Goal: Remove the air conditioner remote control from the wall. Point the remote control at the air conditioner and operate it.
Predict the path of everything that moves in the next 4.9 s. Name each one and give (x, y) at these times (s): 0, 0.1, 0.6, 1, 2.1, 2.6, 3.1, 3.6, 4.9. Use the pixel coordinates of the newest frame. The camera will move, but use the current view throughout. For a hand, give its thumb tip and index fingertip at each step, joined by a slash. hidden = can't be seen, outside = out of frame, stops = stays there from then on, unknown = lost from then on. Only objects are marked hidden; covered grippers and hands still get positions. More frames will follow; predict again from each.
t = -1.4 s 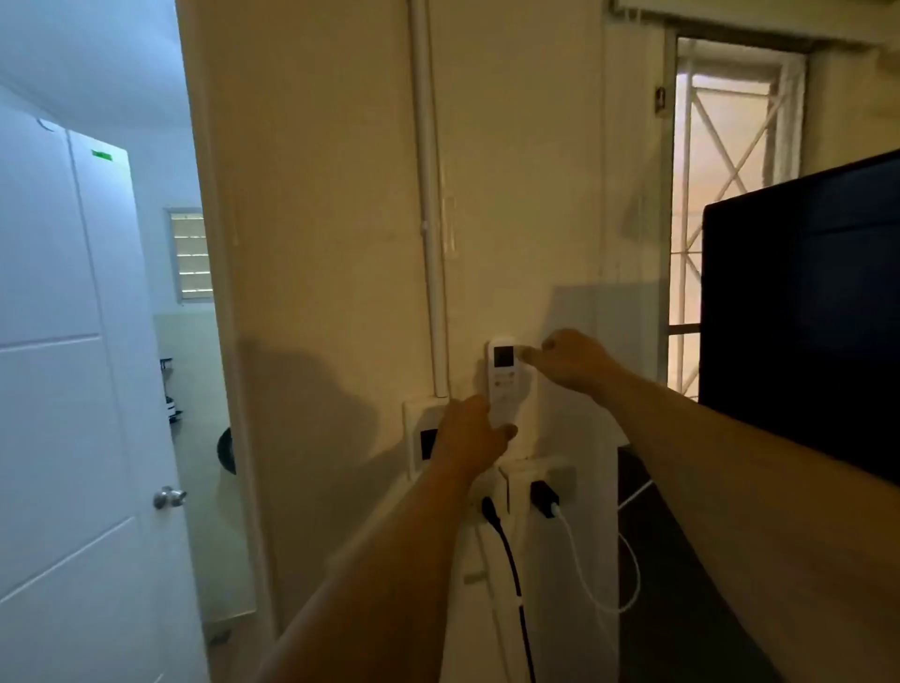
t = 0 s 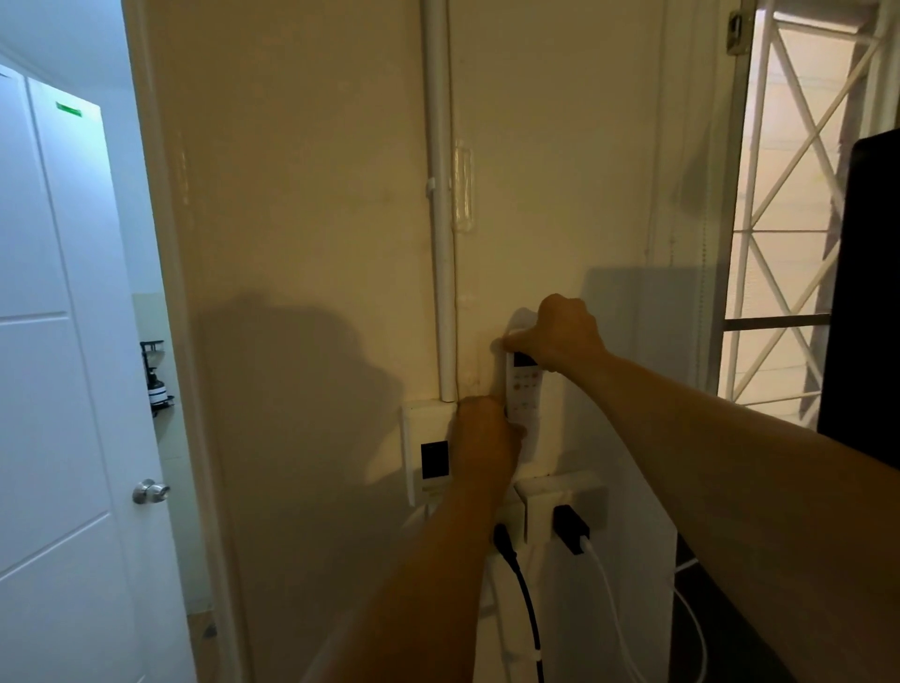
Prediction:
white air conditioner remote control: (525, 391) (525, 390) (525, 376) (560, 320) (522, 273) (630, 190) outside hidden hidden
left hand: (521, 422)/(505, 428) (518, 420)/(505, 429) (521, 420)/(505, 427) (507, 340)/(509, 368) (518, 304)/(508, 291) (664, 232)/(611, 220) unknown
right hand: (494, 345)/(538, 342) (491, 345)/(538, 341) (492, 327)/(538, 325) (530, 257)/(578, 253) (538, 313)/(527, 289) (662, 236)/(633, 218) unknown

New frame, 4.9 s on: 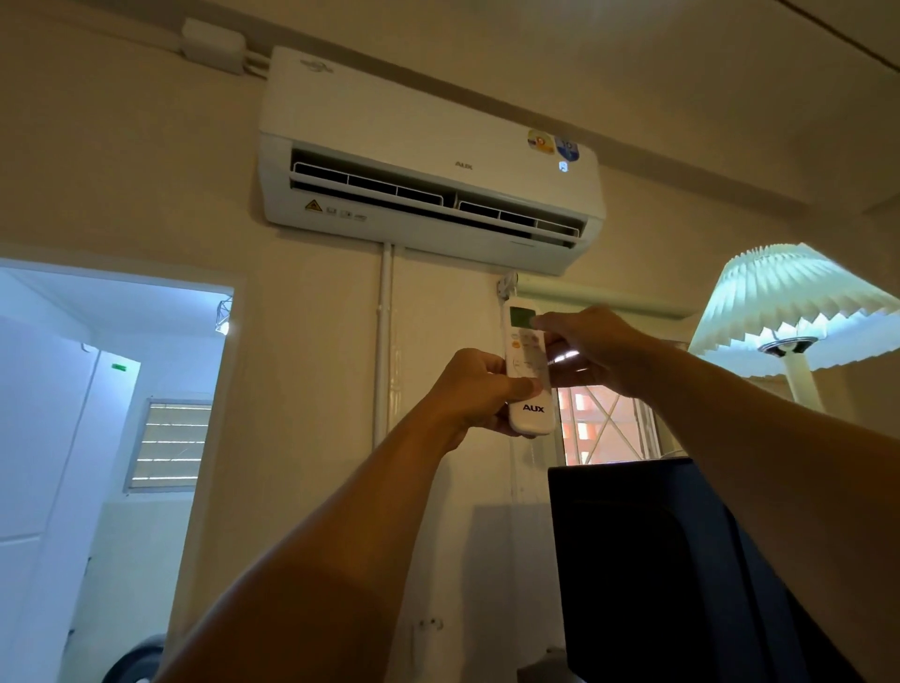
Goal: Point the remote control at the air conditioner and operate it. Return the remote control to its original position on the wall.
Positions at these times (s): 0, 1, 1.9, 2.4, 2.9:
white air conditioner remote control: (527, 365) (433, 495) (426, 574) (428, 584) (428, 608)
left hand: (536, 382)/(525, 370) (432, 532)/(422, 522) (424, 604)/(418, 601) (425, 633)/(414, 638) (423, 635)/(415, 641)
right hand: (530, 323)/(531, 342) (410, 468)/(443, 457) (410, 552)/(436, 546) (412, 560)/(438, 555) (405, 581)/(438, 573)

